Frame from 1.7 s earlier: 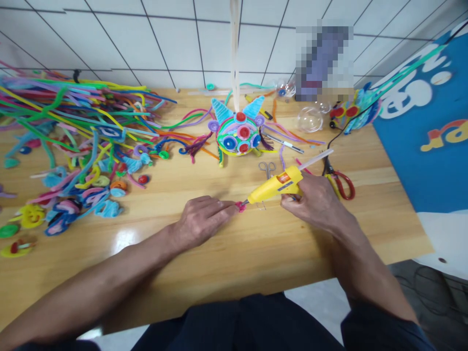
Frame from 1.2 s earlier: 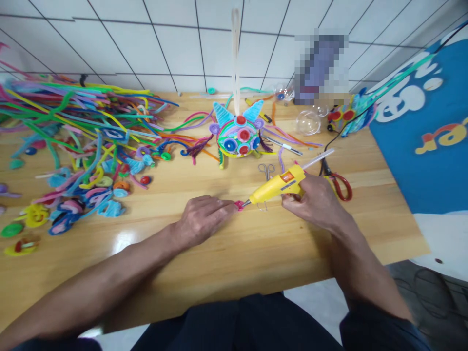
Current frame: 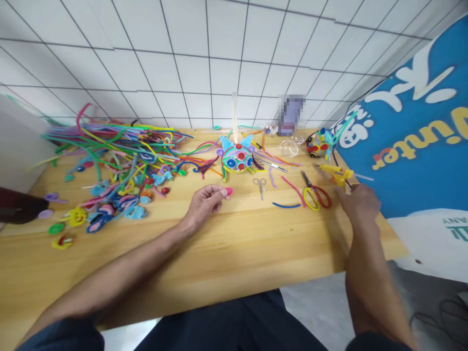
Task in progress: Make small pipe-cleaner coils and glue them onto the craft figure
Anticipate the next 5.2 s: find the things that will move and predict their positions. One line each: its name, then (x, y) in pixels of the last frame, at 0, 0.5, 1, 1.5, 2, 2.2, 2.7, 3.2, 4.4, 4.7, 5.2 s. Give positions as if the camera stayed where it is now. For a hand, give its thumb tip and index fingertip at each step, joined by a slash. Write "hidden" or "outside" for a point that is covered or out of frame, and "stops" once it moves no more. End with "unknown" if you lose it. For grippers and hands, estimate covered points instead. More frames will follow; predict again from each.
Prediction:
small pink pipe-cleaner coil: (228, 192) (214, 168) (224, 142) stops
left hand: (230, 191)/(227, 194) (213, 168)/(211, 171) (226, 140)/(222, 148) (225, 141)/(222, 146) (225, 140)/(221, 146) (225, 140)/(221, 147) (224, 139)/(219, 145) (229, 141)/(226, 146) (222, 143)/(221, 147) stops
right hand: (333, 185)/(345, 191) (286, 177)/(288, 175) (261, 171)/(259, 168) (261, 173)/(258, 172) (260, 175)/(256, 173) (259, 176)/(256, 173) (258, 176)/(255, 174) (257, 176)/(254, 176) (227, 147)/(225, 144) stops

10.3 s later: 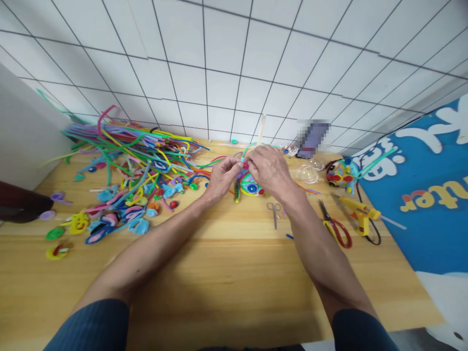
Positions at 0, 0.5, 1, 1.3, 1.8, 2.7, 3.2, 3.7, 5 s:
left hand: (246, 163)/(242, 168) (244, 163)/(243, 167) (246, 164)/(243, 168) (247, 164)/(244, 168) (249, 166)/(243, 168) (248, 164)/(241, 168) (243, 160)/(241, 166) (233, 157)/(230, 166) (193, 197)/(181, 211)
right hand: (251, 161)/(246, 163) (247, 166)/(245, 165) (247, 166)/(246, 166) (248, 166)/(246, 167) (247, 165)/(245, 167) (248, 167)/(250, 165) (251, 165)/(251, 162) (284, 211)/(287, 218) (335, 194)/(327, 205)

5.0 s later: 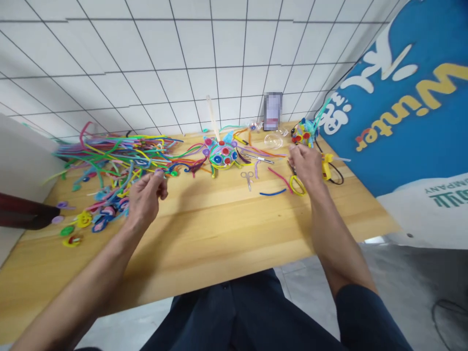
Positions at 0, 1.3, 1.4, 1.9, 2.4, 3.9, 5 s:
short pink pipe cleaner: (280, 177) (232, 205) (233, 206) (229, 202) (225, 200) (222, 199) (225, 202)
left hand: (166, 173)/(160, 187) (229, 208)/(226, 212) (228, 209)/(226, 214) (223, 202)/(222, 207) (222, 201)/(221, 204) (219, 199)/(220, 203) (221, 201)/(223, 206)
right hand: (288, 147)/(287, 160) (233, 203)/(234, 206) (232, 203)/(234, 207) (232, 199)/(231, 203) (225, 197)/(228, 202) (221, 201)/(226, 204) (226, 204)/(227, 207)

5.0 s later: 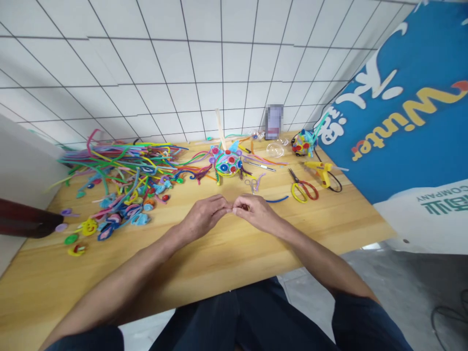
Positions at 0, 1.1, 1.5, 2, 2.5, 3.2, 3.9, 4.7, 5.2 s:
short pink pipe cleaner: (232, 209) (229, 232) (241, 224) (231, 212) (233, 209) (242, 213) (239, 209) (233, 202) (234, 201)
left hand: (229, 208)/(230, 214) (225, 233)/(225, 236) (229, 216)/(228, 214) (231, 209)/(227, 215) (231, 208)/(228, 211) (235, 203)/(230, 206) (236, 196)/(232, 200) (226, 181)/(225, 188) (229, 185)/(225, 189)
right hand: (233, 211)/(234, 214) (232, 232)/(233, 237) (235, 218)/(240, 224) (230, 212)/(234, 217) (234, 211)/(237, 215) (232, 205)/(239, 210) (230, 200)/(238, 206) (227, 187)/(234, 194) (225, 191)/(232, 196)

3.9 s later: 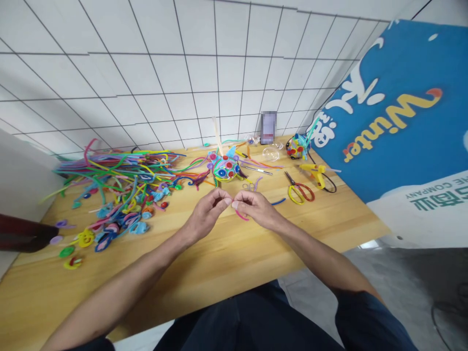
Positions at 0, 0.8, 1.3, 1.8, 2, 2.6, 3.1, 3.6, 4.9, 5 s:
short pink pipe cleaner: (238, 213) (233, 206) (233, 205) (230, 200) (228, 198) (233, 195) stops
left hand: (235, 200)/(231, 204) (225, 186)/(224, 193) (228, 190)/(224, 194) (228, 198)/(227, 200) (227, 195)/(225, 199) (232, 193)/(230, 196) (230, 196)/(233, 199) (228, 193)/(230, 197) stops
right hand: (229, 204)/(237, 210) (226, 192)/(233, 198) (224, 195)/(231, 200) (230, 201)/(234, 203) (230, 198)/(232, 201) (234, 195)/(236, 198) (239, 197)/(238, 202) (234, 195)/(235, 198) stops

